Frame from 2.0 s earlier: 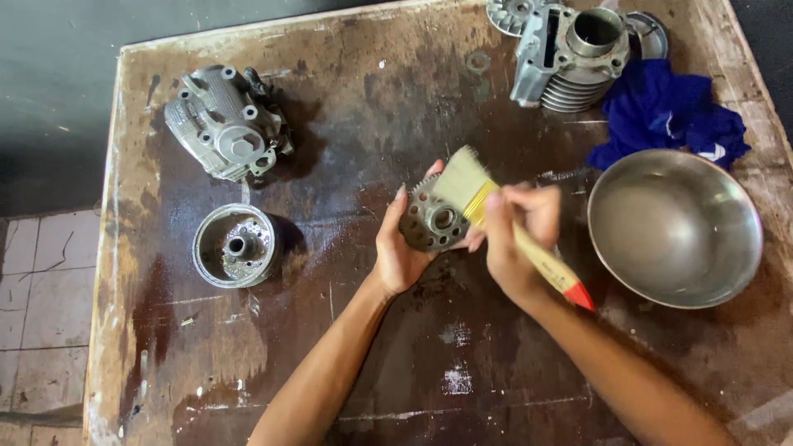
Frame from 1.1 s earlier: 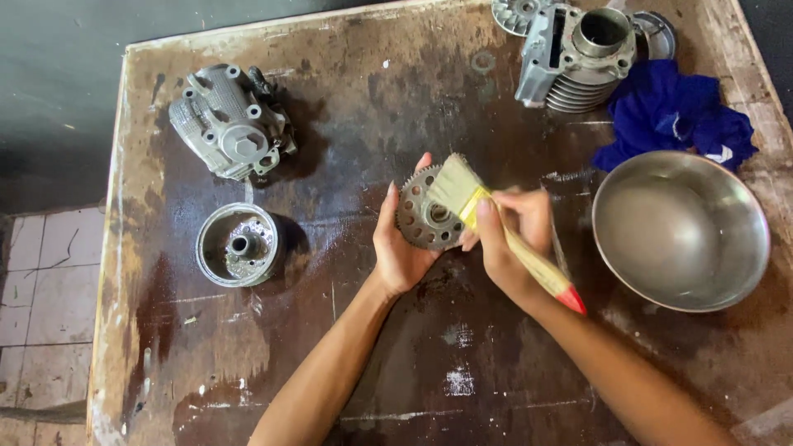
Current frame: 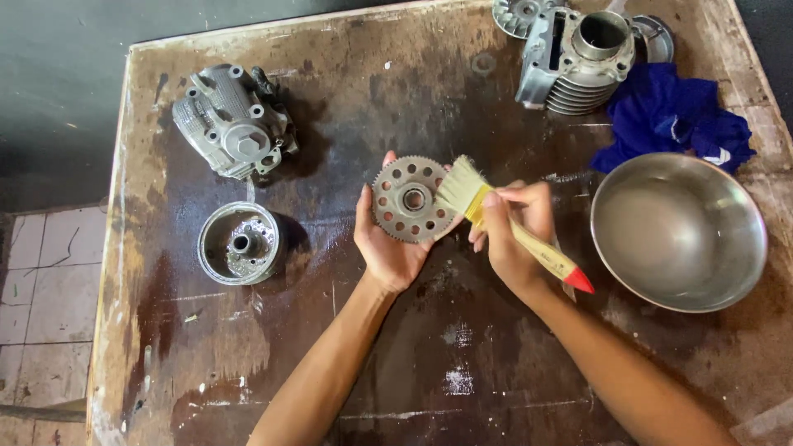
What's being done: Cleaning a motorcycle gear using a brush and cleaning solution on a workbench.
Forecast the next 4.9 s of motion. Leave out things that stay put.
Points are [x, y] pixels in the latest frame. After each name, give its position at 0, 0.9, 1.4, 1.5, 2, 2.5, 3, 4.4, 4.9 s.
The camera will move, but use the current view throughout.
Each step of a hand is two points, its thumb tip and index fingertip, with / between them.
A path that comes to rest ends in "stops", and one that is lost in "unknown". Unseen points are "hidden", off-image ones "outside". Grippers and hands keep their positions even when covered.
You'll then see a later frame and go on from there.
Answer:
perforated metal gear: [414, 199] [425, 206] [443, 218] [449, 217] [440, 218] [446, 210] [423, 204] [430, 203] [411, 197]
paintbrush with red-tipped wooden handle: [512, 227] [518, 238] [518, 225] [505, 253] [517, 226] [503, 250] [501, 247] [487, 267] [510, 239]
left hand: [366, 185]/[392, 150] [380, 183]/[417, 153] [406, 189]/[451, 168] [406, 191]/[448, 165] [403, 189]/[444, 165] [399, 188]/[444, 158] [376, 183]/[409, 147] [382, 185]/[415, 150] [360, 183]/[391, 146]
right hand: [478, 209]/[490, 206] [490, 212]/[504, 209] [497, 203]/[512, 197] [475, 224]/[489, 219] [487, 209]/[498, 204] [466, 223]/[477, 219] [482, 217]/[491, 211] [460, 236]/[474, 227] [479, 218]/[491, 217]

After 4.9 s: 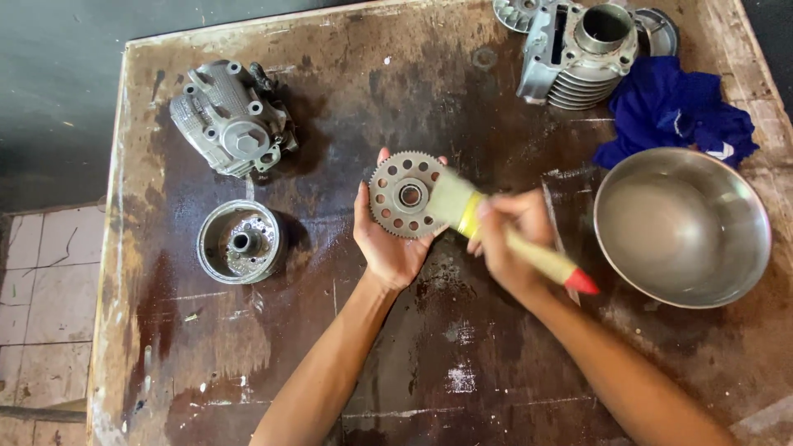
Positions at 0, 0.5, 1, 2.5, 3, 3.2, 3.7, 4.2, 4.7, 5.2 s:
perforated metal gear: [410, 195] [417, 199] [421, 206] [438, 213] [439, 211] [439, 213] [417, 203] [413, 196] [428, 198] [459, 212]
paintbrush with red-tipped wooden handle: [511, 237] [529, 226] [538, 221] [548, 189] [496, 231] [494, 233] [513, 215] [524, 224] [544, 217] [792, 233]
left hand: [359, 181]/[390, 144] [368, 184]/[398, 149] [375, 185]/[409, 150] [390, 188]/[431, 159] [389, 188]/[429, 155] [391, 189]/[429, 157] [368, 187]/[404, 151] [361, 182]/[392, 142] [382, 178]/[415, 147] [426, 178]/[461, 158]
right hand: [479, 216]/[491, 215] [491, 204]/[499, 202] [495, 199]/[501, 201] [518, 187]/[527, 188] [478, 224]/[490, 228] [485, 218]/[499, 225] [499, 208]/[512, 220] [501, 210]/[511, 227] [522, 202]/[534, 223] [779, 203]/outside

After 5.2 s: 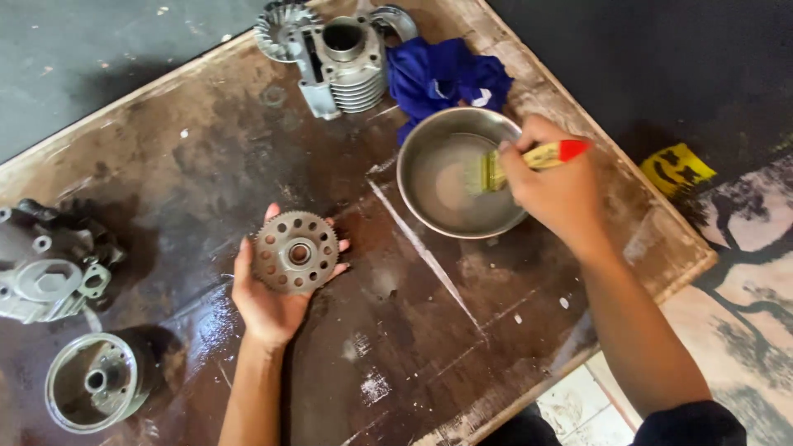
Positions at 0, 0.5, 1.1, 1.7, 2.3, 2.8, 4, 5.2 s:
perforated metal gear: [296, 251] [296, 253] [276, 251] [242, 252] [250, 253] [248, 254] [247, 251] [264, 253]
paintbrush with red-tipped wooden handle: [524, 161] [421, 170] [319, 250] [337, 229] [346, 220] [346, 240] [325, 267] [335, 255]
left hand: [242, 237]/[278, 202] [235, 245]/[276, 202] [218, 250]/[252, 207] [180, 266]/[198, 216] [189, 264]/[209, 217] [183, 263]/[207, 213] [180, 262]/[205, 208] [197, 257]/[226, 205]
right hand: [508, 143]/[525, 163] [410, 149]/[428, 160] [298, 240]/[314, 246] [312, 232]/[330, 241] [330, 211]/[346, 224] [323, 235]/[337, 244] [307, 257]/[324, 263] [314, 258]/[327, 265]

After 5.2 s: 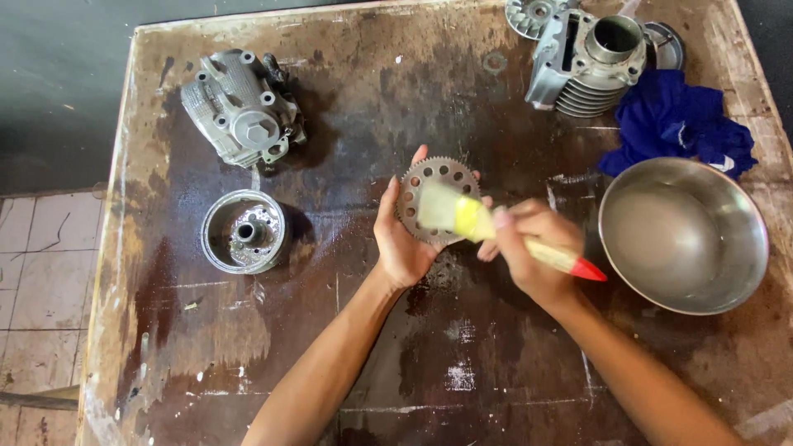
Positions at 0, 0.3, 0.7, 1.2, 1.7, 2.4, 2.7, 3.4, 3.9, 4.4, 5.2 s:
perforated metal gear: [439, 199] [426, 199] [419, 198] [422, 198] [438, 207] [435, 203] [436, 205] [418, 196] stops
paintbrush with red-tipped wooden handle: [509, 235] [531, 215] [512, 252] [527, 223] [509, 226] [520, 216] [541, 222] [532, 216] [521, 239] [517, 250] [507, 243]
left hand: [391, 175]/[426, 141] [380, 180]/[410, 148] [371, 179]/[401, 143] [375, 178]/[406, 145] [394, 181]/[434, 152] [391, 178]/[429, 149] [389, 181]/[426, 148] [371, 176]/[400, 142] stops
right hand: [488, 228]/[496, 241] [513, 206]/[516, 224] [504, 223]/[513, 241] [513, 211]/[517, 232] [495, 216]/[500, 233] [507, 211]/[513, 229] [538, 208]/[551, 220] [516, 207]/[524, 224] [516, 214]/[528, 229] [514, 224]/[530, 238] [505, 224]/[520, 241]

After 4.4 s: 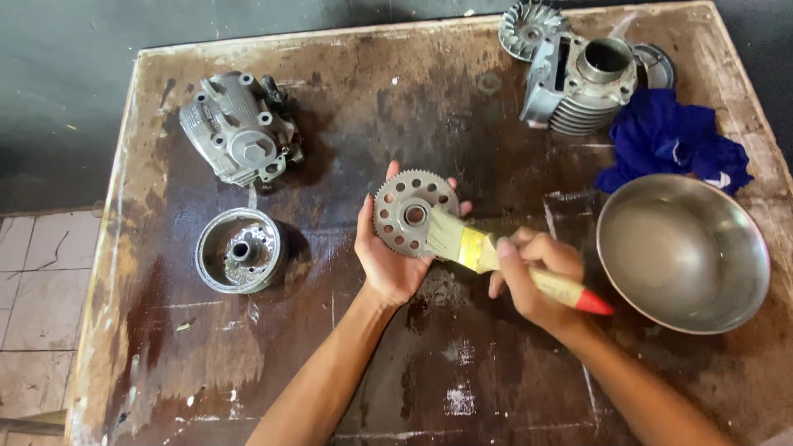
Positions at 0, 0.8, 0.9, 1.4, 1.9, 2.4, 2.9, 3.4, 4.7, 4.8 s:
perforated metal gear: [415, 213] [415, 210] [412, 211] [413, 209] [411, 212] [419, 215] [440, 223] [442, 226] [428, 219] [437, 224]
paintbrush with red-tipped wooden handle: [515, 266] [506, 259] [509, 260] [496, 278] [523, 256] [522, 251] [493, 278] [497, 257] [605, 248] [697, 251]
left hand: [367, 194]/[399, 157] [367, 193]/[398, 156] [366, 196]/[394, 158] [365, 195]/[394, 157] [363, 196]/[392, 157] [372, 194]/[406, 160] [397, 200]/[435, 167] [398, 203]/[436, 171] [421, 210]/[419, 190] [419, 208]/[415, 174]
right hand: [512, 240]/[528, 255] [504, 240]/[519, 257] [499, 236]/[513, 254] [489, 251]/[503, 269] [509, 236]/[523, 250] [513, 231]/[530, 242] [485, 249]/[496, 261] [491, 242]/[503, 258] [596, 224]/[621, 245] [689, 215]/[715, 238]

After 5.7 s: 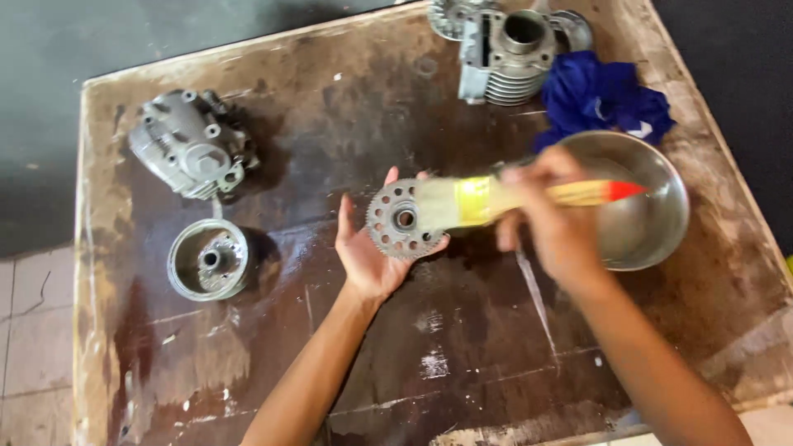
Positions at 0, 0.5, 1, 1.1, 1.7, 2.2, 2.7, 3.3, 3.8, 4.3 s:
perforated metal gear: [405, 218] [390, 212] [398, 216] [398, 217] [377, 209] [366, 209] [384, 214] [396, 219] [395, 218] [380, 212]
paintbrush with red-tipped wooden handle: [525, 197] [446, 202] [448, 208] [433, 235] [448, 250] [460, 246] [460, 213] [447, 232] [454, 219] [467, 218]
left hand: [341, 197]/[393, 168] [344, 187]/[384, 157] [357, 190]/[390, 159] [353, 187]/[390, 157] [333, 193]/[362, 155] [318, 193]/[345, 152] [340, 192]/[372, 159] [355, 191]/[399, 170] [355, 192]/[400, 172] [334, 193]/[367, 159]
right hand: [511, 174]/[525, 186] [437, 195]/[449, 212] [433, 205]/[444, 215] [427, 216]/[440, 227] [441, 225]/[452, 237] [455, 221]/[468, 232] [458, 206]/[470, 215] [443, 220]/[456, 226] [446, 217]/[455, 223] [452, 214]/[461, 226]

